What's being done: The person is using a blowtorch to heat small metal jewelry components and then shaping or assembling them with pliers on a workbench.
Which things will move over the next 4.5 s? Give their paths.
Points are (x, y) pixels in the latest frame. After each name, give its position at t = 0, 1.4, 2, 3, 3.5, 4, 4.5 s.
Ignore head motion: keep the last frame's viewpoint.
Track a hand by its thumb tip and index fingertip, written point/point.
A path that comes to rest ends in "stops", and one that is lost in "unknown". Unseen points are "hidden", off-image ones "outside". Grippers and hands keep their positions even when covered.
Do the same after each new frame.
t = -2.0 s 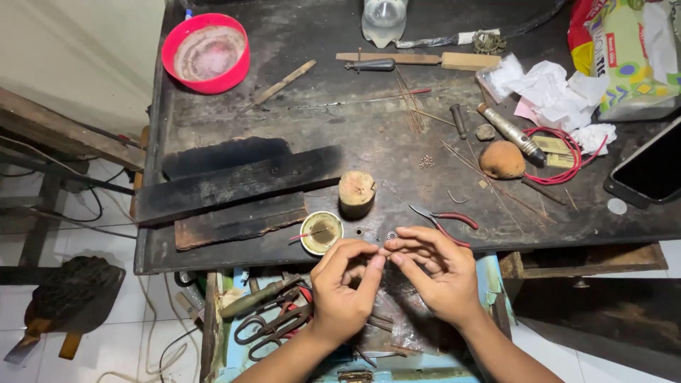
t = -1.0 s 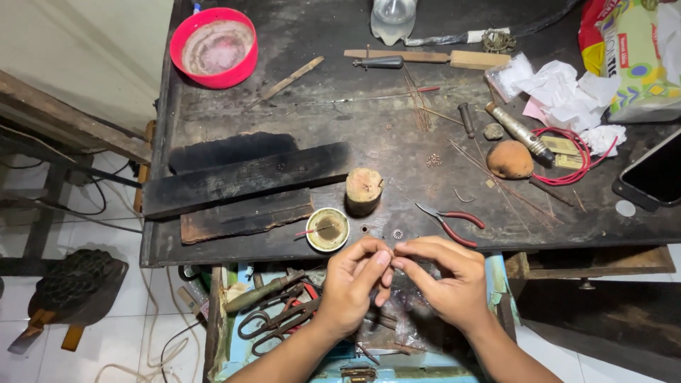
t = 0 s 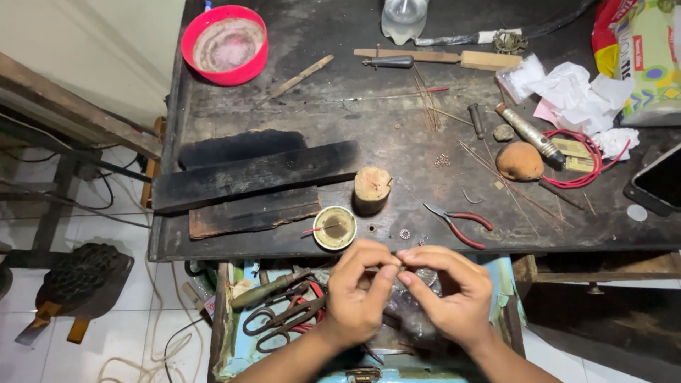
right hand: (401, 279)/(407, 262) (410, 286)/(410, 276) (410, 285)/(410, 275) (405, 280)/(406, 261) (408, 281)/(407, 269) (409, 281)/(408, 270) (406, 281)/(408, 250)

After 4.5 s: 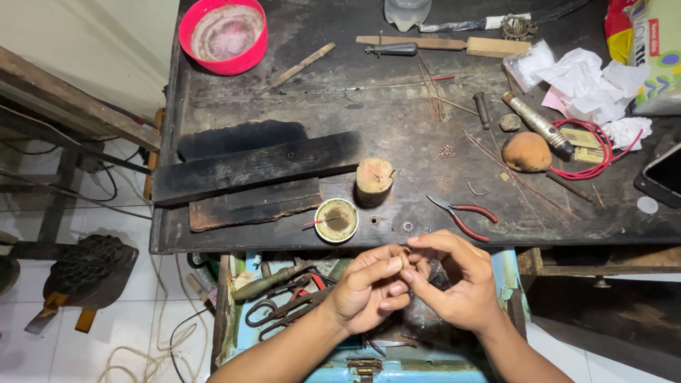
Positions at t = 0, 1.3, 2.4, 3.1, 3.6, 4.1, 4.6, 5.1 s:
tiny copper ring component: (427, 232) (427, 232) hidden (407, 252) (406, 257) (407, 260) stops
right hand: (408, 275)/(410, 244) (407, 272)/(408, 253) (427, 248)/(423, 232) (416, 267)/(416, 249) (417, 272)/(415, 257) (415, 272)/(416, 261) stops

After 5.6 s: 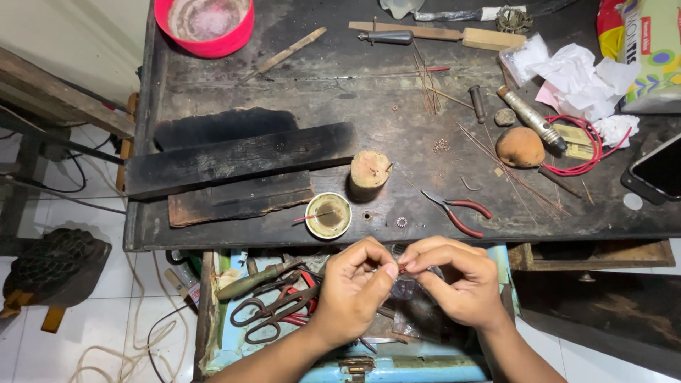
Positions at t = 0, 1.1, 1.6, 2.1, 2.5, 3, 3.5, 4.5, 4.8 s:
small copper jewelry piece: (401, 268) (412, 271) stops
left hand: (391, 274)/(392, 274) (407, 283)/(402, 261) (409, 284)/(404, 275) (407, 284)/(404, 272) (406, 283)/(405, 278) (404, 284)/(408, 278) (409, 285)/(401, 271) stops

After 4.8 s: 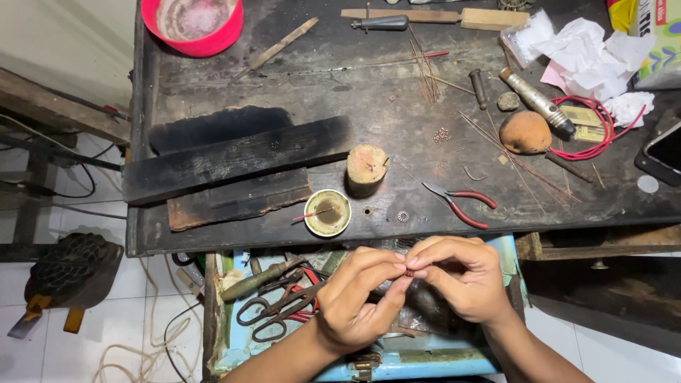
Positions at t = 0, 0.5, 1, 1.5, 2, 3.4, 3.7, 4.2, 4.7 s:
small round tin of flux: (328, 213) (328, 213) (328, 213) (328, 213) (328, 213) (328, 213) (343, 215) stops
thin red-handled needle applicator: (313, 214) (313, 214) (313, 214) (313, 214) (313, 214) (313, 214) (313, 214) (340, 216) (340, 218)
small copper jewelry piece: (410, 272) (410, 272) (410, 274) (410, 273) (409, 268) (414, 258) (419, 253) (432, 251) (435, 255)
left hand: (406, 279)/(401, 267) (406, 280)/(401, 266) (408, 280)/(401, 269) (406, 280)/(401, 267) (405, 277)/(398, 261) (348, 247)/(318, 191) (359, 240)/(335, 191) (329, 232)/(324, 214) (325, 230)/(326, 219)
right hand: (416, 273)/(415, 269) (415, 274)/(416, 269) (415, 275)/(417, 271) (415, 275)/(415, 269) (420, 271)/(422, 255) (421, 262)/(421, 253) (425, 259)/(425, 247) (437, 254)/(433, 246) (437, 263)/(435, 247)

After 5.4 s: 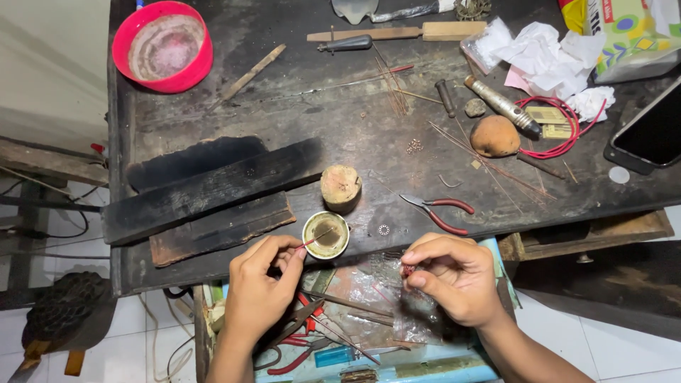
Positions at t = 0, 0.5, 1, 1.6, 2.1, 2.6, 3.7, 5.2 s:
small copper jewelry piece: (408, 271) (407, 266) (399, 260) (396, 270) (399, 283) (410, 279) (390, 280) (394, 241)
left hand: (299, 254)/(301, 250) (298, 255)/(299, 248) (299, 256)/(299, 249) (330, 271)/(327, 260) (382, 299)/(386, 284) (402, 294)/(402, 282) (385, 285)/(386, 276) (307, 259)/(290, 225)
right hand: (410, 279)/(409, 261) (410, 277)/(407, 256) (407, 268)/(399, 252) (401, 280)/(399, 263) (406, 290)/(407, 273) (411, 287)/(416, 273) (393, 295)/(400, 276) (403, 254)/(399, 229)

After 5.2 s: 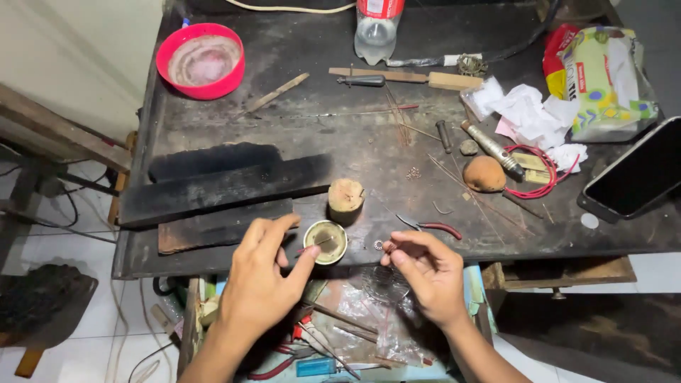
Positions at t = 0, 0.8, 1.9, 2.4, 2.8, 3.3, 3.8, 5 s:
thin red-handled needle applicator: (317, 245) (314, 242) (315, 241) (318, 245) (317, 246) (321, 246) (323, 251) (331, 254)
small copper jewelry piece: (389, 247) (374, 250) (363, 241) (357, 249) (356, 250) (359, 246) (357, 248) (356, 251)
left hand: (311, 252)/(299, 220) (298, 246)/(297, 243) (303, 239)/(304, 241) (306, 248)/(305, 243) (307, 247)/(305, 244) (309, 247)/(307, 247) (309, 251)/(310, 248) (315, 257)/(316, 251)
right hand: (396, 260)/(395, 237) (380, 262)/(379, 247) (367, 246)/(366, 238) (362, 258)/(359, 245) stops

